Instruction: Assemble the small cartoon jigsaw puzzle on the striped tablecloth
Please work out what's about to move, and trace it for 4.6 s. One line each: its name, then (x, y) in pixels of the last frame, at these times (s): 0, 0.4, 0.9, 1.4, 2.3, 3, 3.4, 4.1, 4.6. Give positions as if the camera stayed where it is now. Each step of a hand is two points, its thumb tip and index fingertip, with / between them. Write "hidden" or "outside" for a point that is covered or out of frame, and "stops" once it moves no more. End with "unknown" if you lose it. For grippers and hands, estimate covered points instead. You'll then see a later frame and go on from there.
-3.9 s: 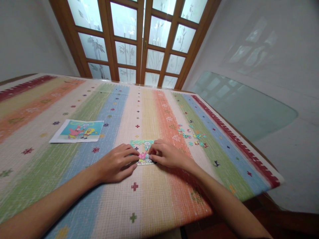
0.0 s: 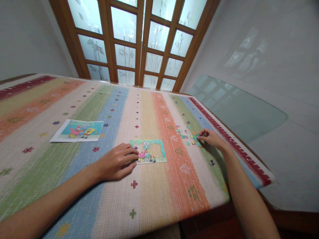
teal jigsaw piece: (198, 137) (181, 135) (148, 149) stops
right hand: (196, 138)/(199, 137) (182, 136)/(183, 135) (150, 152)/(149, 152) (150, 151)/(148, 152) (149, 150)/(148, 152) (150, 150)/(148, 152) (151, 148)/(150, 150) (190, 125)/(191, 128) (185, 134)/(184, 135)

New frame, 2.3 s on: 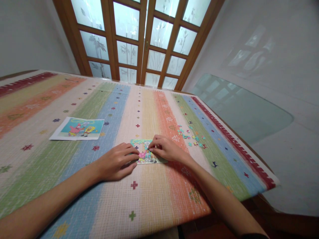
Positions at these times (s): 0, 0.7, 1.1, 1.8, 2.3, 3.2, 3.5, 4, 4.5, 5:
yellow jigsaw piece: hidden hidden hidden hidden (187, 135) (170, 136) (156, 148) (153, 150) stops
right hand: (150, 150)/(149, 152) (151, 150)/(148, 152) (151, 148)/(151, 150) (192, 125)/(193, 129) (187, 134)/(185, 135) (171, 138)/(170, 136) (156, 150)/(157, 149) stops

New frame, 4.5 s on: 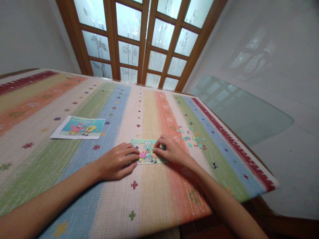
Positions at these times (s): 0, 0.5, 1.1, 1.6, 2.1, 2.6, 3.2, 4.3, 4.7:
pink jigsaw piece: hidden hidden hidden hidden hidden hidden (188, 132) (178, 130) (140, 147)
right hand: (154, 150)/(156, 152) (154, 149)/(157, 152) (158, 141)/(156, 145) (179, 128)/(178, 131) (184, 130)/(183, 131) (201, 130)/(201, 134) (188, 133)/(188, 135) (178, 131)/(179, 131) (143, 148)/(140, 149)

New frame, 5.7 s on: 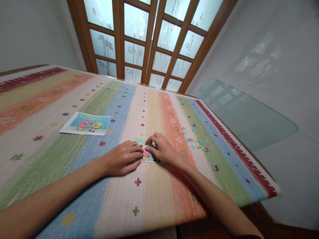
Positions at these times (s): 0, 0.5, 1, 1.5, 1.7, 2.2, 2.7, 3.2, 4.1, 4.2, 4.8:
turquoise and pink jigsaw piece: hidden hidden hidden hidden hidden hidden hidden (183, 130) (155, 143) (150, 147) (141, 146)
right hand: (146, 148)/(147, 146) (175, 130)/(174, 134) (207, 139)/(204, 141) (198, 142)/(195, 141) (192, 141)/(191, 141) (198, 140)/(195, 138) (196, 137)/(193, 136) (183, 128)/(184, 130) (156, 141)/(155, 143) (152, 145)/(150, 147) (145, 145)/(142, 148)

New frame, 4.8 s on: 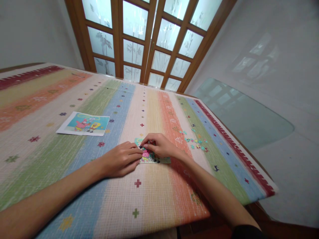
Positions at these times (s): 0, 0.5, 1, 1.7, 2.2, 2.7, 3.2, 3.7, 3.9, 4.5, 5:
right hand: (145, 146)/(141, 148) (143, 145)/(140, 147) (146, 153)/(142, 152) (147, 153)/(142, 153) (147, 155)/(144, 156) (147, 157)/(142, 157) (147, 157)/(144, 157) (146, 157)/(144, 158) (146, 157)/(144, 158) (164, 143)/(159, 145) (207, 136)/(203, 136)

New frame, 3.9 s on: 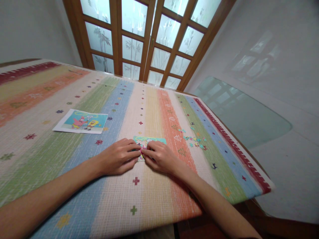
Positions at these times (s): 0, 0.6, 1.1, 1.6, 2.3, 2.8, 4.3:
right hand: (144, 155)/(143, 156) (163, 141)/(158, 143) (206, 134)/(202, 134) (210, 141)/(206, 140) (196, 140)/(193, 136) (197, 144)/(194, 140) (189, 141)/(192, 141)

